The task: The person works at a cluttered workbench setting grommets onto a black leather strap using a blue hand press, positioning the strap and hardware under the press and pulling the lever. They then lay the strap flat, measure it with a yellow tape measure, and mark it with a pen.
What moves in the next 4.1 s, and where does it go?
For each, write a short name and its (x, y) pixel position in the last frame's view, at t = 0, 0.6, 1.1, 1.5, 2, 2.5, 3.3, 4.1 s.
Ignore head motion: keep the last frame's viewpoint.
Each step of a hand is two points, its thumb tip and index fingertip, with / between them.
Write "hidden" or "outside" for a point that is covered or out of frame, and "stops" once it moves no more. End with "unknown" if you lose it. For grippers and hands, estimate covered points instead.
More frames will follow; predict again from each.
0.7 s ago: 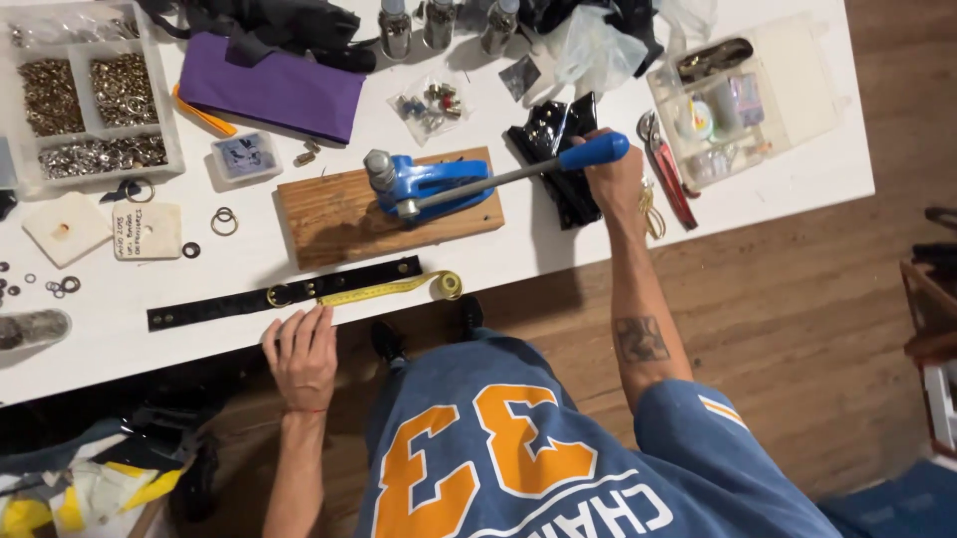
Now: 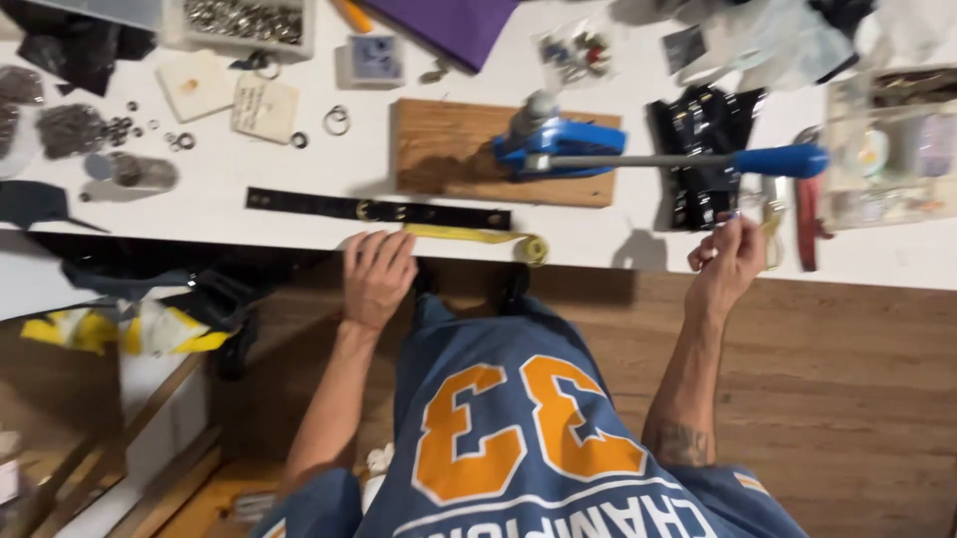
small blue pen-like pointed tool: (733, 212) (447, 236) (446, 240) (445, 238) (466, 224) (451, 214) (429, 208) (424, 213)
left hand: (408, 258)/(409, 237) (405, 256)/(413, 230) (406, 257)/(414, 228) (406, 257)/(415, 230) (404, 257)/(414, 231) (403, 255)/(414, 235) (414, 232)/(409, 209) (419, 213)/(410, 204)
right hand: (730, 216)/(722, 217) (446, 240)/(444, 206) (435, 243)/(441, 203) (432, 243)/(438, 203) (458, 223)/(467, 214) (438, 216)/(437, 202) (421, 215)/(425, 208) (421, 217)/(430, 215)

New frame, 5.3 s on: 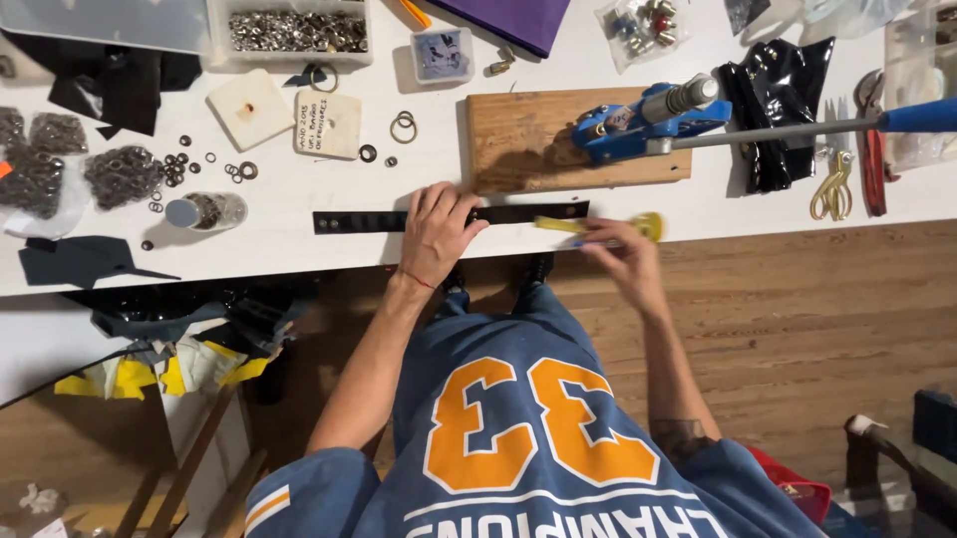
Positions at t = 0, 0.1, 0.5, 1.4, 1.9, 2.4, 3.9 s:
black leather strap with brass ring: (452, 218) (452, 220) (482, 230) (544, 239) (547, 241) (553, 247) (552, 225)
yellow tape measure: (610, 227) (650, 228) (713, 230) stops
small blue pen-like pointed tool: (601, 241) (631, 238) (646, 232) (591, 315) (590, 323) (591, 322) (575, 304)
left hand: (485, 224)/(476, 202) (485, 224)/(479, 206) (511, 241)/(517, 214) (539, 278)/(543, 258) (541, 282)/(544, 261) (544, 274)/(540, 265) (549, 264)/(551, 251)
right hand: (588, 250)/(588, 240) (622, 240)/(623, 230) (637, 233)/(645, 224) (574, 307)/(595, 301) (575, 312)/(594, 306) (575, 312)/(593, 304) (561, 289)/(585, 287)

